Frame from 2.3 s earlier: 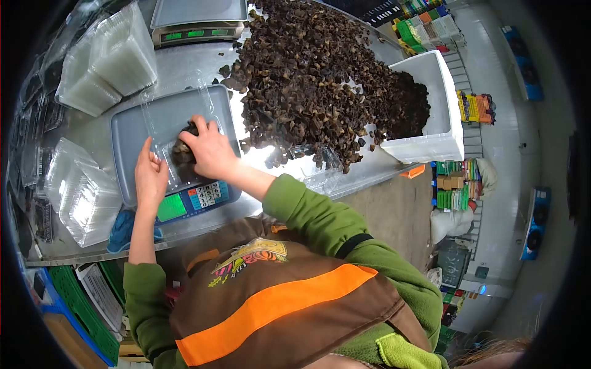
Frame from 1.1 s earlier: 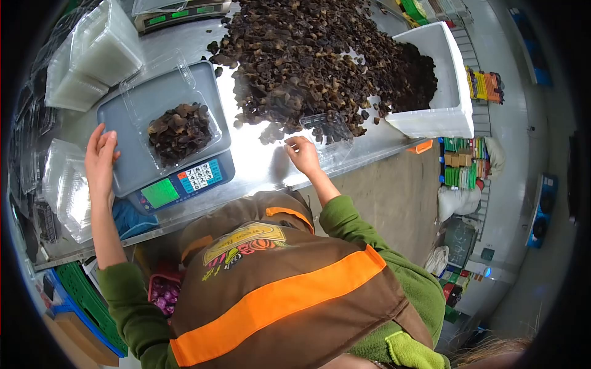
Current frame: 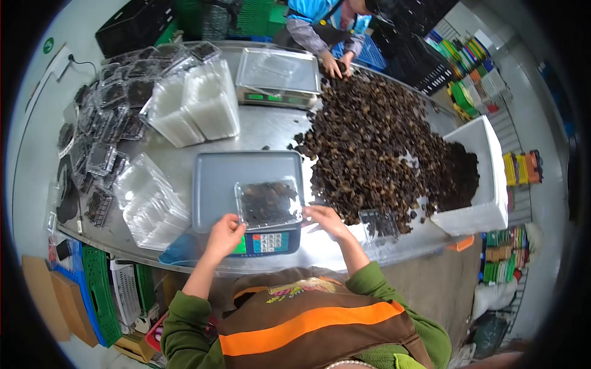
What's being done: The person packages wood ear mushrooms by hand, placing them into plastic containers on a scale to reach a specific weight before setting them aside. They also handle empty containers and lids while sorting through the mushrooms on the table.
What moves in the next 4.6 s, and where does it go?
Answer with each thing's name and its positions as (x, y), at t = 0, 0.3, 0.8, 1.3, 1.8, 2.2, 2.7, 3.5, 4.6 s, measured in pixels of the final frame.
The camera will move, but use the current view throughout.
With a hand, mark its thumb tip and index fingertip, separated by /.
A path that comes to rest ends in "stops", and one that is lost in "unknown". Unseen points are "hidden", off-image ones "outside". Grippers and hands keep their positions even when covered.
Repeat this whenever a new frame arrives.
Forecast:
clear plastic clamshell container: (380, 231) (380, 231) (380, 231) (379, 225) (355, 216) (301, 191) (248, 193) (257, 191) (257, 191)
handful of wood ear mushrooms: hidden hidden hidden hidden hidden (388, 200) (370, 190) (276, 189) (260, 202)
left hand: (243, 226)/(237, 220) (240, 221)/(242, 223) (112, 142)/(122, 132) (326, 208)/(324, 200) (341, 216)/(340, 198) (288, 186)/(280, 165) (233, 198)/(225, 187) (290, 224)/(265, 174) (234, 194)/(214, 170)
right hand: (307, 213)/(302, 213) (293, 214)/(293, 215) (366, 247)/(372, 237) (376, 236)/(378, 231) (393, 221)/(407, 219) (391, 197)/(395, 204) (359, 195)/(371, 184) (287, 198)/(291, 182) (337, 200)/(347, 186)

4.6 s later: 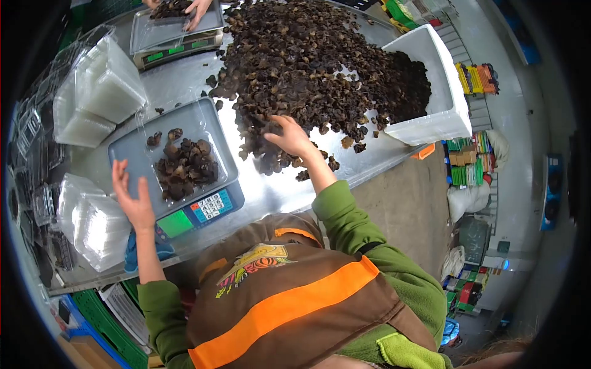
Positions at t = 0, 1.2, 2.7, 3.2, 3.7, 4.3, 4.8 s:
left hand: (146, 176)/(118, 160) (168, 180)/(158, 170) unknown
right hand: (268, 136)/(275, 118) (173, 169)/(167, 156) unknown

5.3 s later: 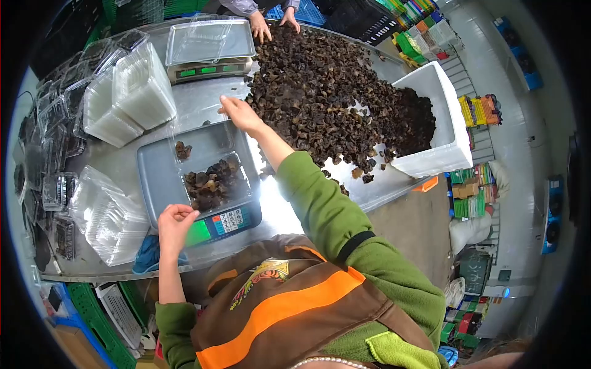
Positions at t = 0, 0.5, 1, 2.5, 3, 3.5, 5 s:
clear plastic clamshell container: (209, 166) (214, 184) (222, 181) hidden hidden hidden hidden
clear plastic clamshell container: hidden hidden hidden (104, 216) (133, 191) (207, 169) (207, 161)
handful of wood ear mushrooms: hidden hidden hidden hidden hidden (301, 150) (216, 172)
left hand: (194, 212)/(189, 211) (185, 202)/(187, 196) (199, 213)/(195, 211) (110, 245)/(104, 249) (152, 186)/(160, 169) (231, 199)/(237, 190) (179, 176)/(162, 156)
right hand: (221, 98)/(220, 101) (244, 187)/(244, 180) (253, 194)/(253, 185) (308, 179)/(312, 173) (282, 189)/(316, 171) (298, 157)/(300, 142) (340, 169)/(350, 169)

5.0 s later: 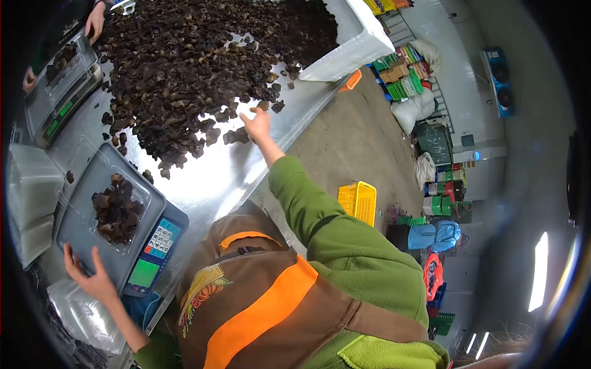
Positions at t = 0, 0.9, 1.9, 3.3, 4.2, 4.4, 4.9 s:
left hand: (88, 248)/(66, 244) (75, 254)/(68, 248) (120, 227)/(68, 230) (113, 249)/(119, 247) (108, 328)/(102, 325) unknown
right hand: (238, 116)/(251, 109) (124, 220)/(113, 198) (90, 150)/(94, 129) (140, 192)/(146, 195) (155, 206)/(153, 199) unknown

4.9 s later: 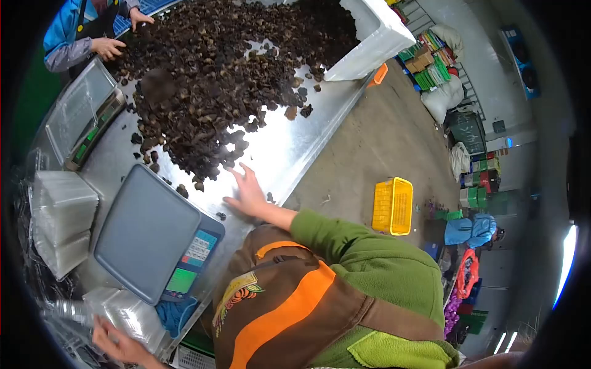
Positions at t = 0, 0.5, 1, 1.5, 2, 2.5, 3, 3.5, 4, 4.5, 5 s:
clear plastic clamshell container: (83, 323) (145, 221) (149, 224) (141, 216) stops
handful of wood ear mushrooms: hidden hidden (214, 132) (194, 156) (156, 223) (154, 217) stops
small clump of wood ear mushrooms: hidden hidden hidden hidden (212, 174) (223, 167) (196, 202) (151, 214) hidden hidden hidden
left hand: (105, 323)/(95, 316) (172, 240)/(171, 228) (180, 237)/(176, 227) (161, 246)/(121, 202) (163, 233)/(130, 221) (172, 238)/(152, 232) (231, 254)/(231, 246) (229, 256)/(227, 249) (236, 235)/(224, 228) (180, 237)/(165, 232) (141, 230)/(123, 221)
right hand: (227, 198)/(230, 169) (190, 151)/(183, 126) (211, 146)/(204, 133) (181, 169)/(179, 156) (165, 213)/(155, 198) (222, 182)/(232, 156) (201, 206)/(197, 190) (156, 213)/(151, 189) (232, 208)/(227, 218) (208, 207)/(204, 204) (157, 204)/(155, 196)

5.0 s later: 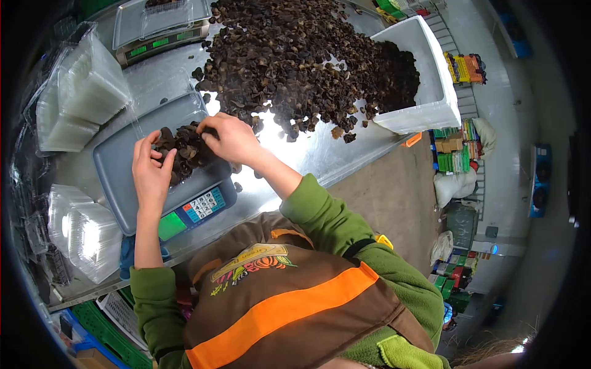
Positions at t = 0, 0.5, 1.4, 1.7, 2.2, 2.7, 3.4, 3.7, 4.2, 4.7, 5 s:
clear plastic clamshell container: (175, 137) (175, 137) (175, 137) (175, 137) (175, 137) (175, 137) (175, 137) (175, 137) (175, 137) (174, 143) (181, 157)
left hand: (172, 152)/(160, 132) (169, 151)/(161, 137) (181, 157)/(177, 147) (182, 158)/(178, 148) (185, 161)/(180, 152) (189, 165)/(188, 152) (157, 249)/(156, 247) (168, 317)/(164, 320) (145, 272)/(137, 257) (135, 176)/(146, 177) (151, 189)/(153, 183)
right hand: (205, 137)/(206, 129) (204, 144)/(204, 135) (201, 147)/(202, 140) (201, 150)/(204, 142) (201, 147)/(203, 142) (197, 157)/(196, 156) (213, 141)/(197, 119) (249, 128)/(246, 115) (250, 118)/(256, 105) (198, 69)/(193, 89) (219, 146)/(219, 136)

